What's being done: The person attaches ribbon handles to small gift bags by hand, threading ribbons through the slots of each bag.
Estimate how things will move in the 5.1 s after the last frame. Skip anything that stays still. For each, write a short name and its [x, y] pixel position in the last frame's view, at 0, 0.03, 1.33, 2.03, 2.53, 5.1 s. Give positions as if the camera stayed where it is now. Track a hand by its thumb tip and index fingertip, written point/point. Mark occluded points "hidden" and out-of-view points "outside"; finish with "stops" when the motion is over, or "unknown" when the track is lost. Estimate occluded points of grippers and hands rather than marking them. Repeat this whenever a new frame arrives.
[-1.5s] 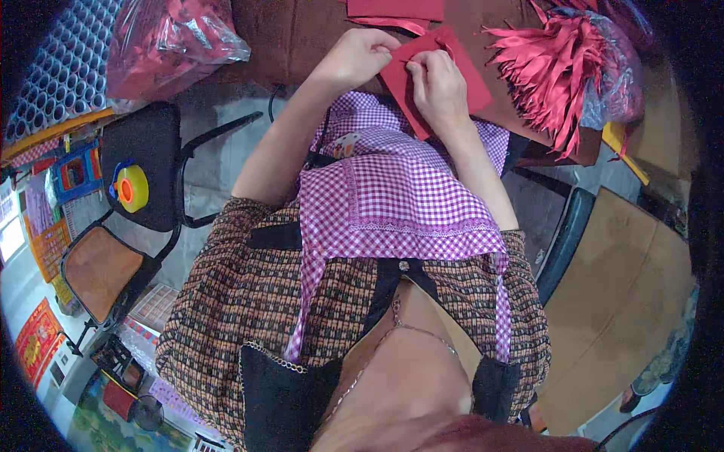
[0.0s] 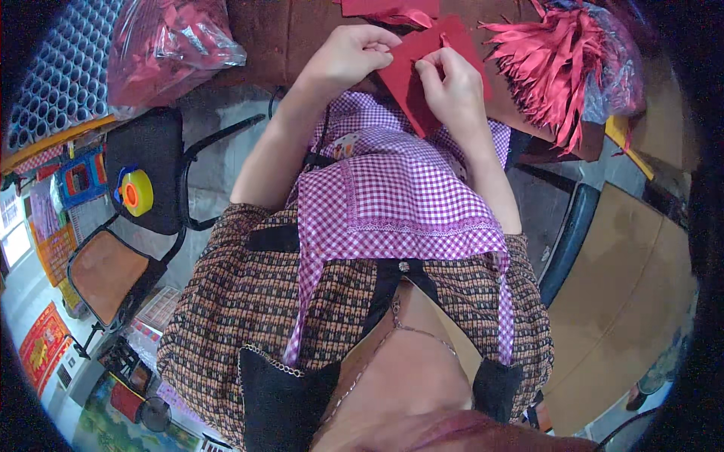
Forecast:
red gift bag with gold logo: [430, 73] [429, 73] [442, 59] [431, 81] [442, 121] outside
left hand: [389, 58]/[398, 45] [389, 58]/[398, 45] [401, 58]/[407, 44] [404, 57]/[413, 45] [424, 73]/[437, 72] outside
right hand: [421, 62]/[430, 62] [420, 62]/[429, 62] [416, 62]/[426, 66] [447, 63]/[447, 45] [441, 79]/[431, 72] [453, 52]/[442, 45]

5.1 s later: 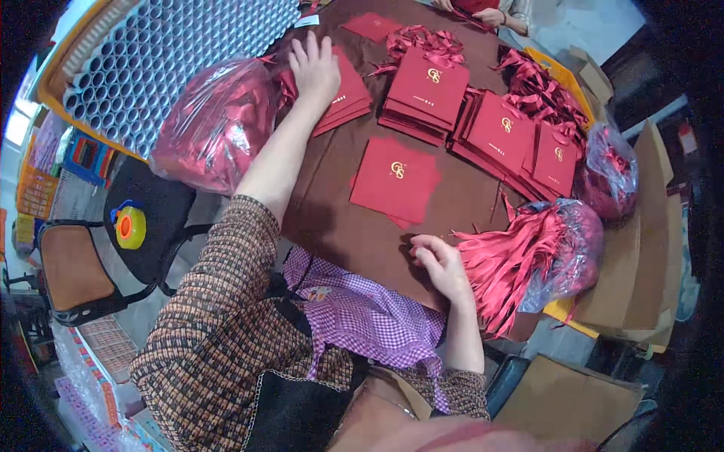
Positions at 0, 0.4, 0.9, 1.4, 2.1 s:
red gift bag with gold logo: [336, 93] [333, 102] [314, 92] stops
red gift bag with gold logo: [395, 179] [395, 179] [388, 180] [396, 193] [389, 234]
red satin ribbon: hidden hidden [520, 220] [506, 185] [422, 221]
left hand: [334, 58]/[325, 37] [337, 84]/[321, 64] [399, 163]/[398, 140] [403, 164]/[400, 157] [395, 203]/[399, 189]
right hand: [420, 250]/[415, 241] [434, 231]/[434, 222] [525, 222]/[525, 214] [508, 191]/[510, 187] [426, 226]/[428, 220]

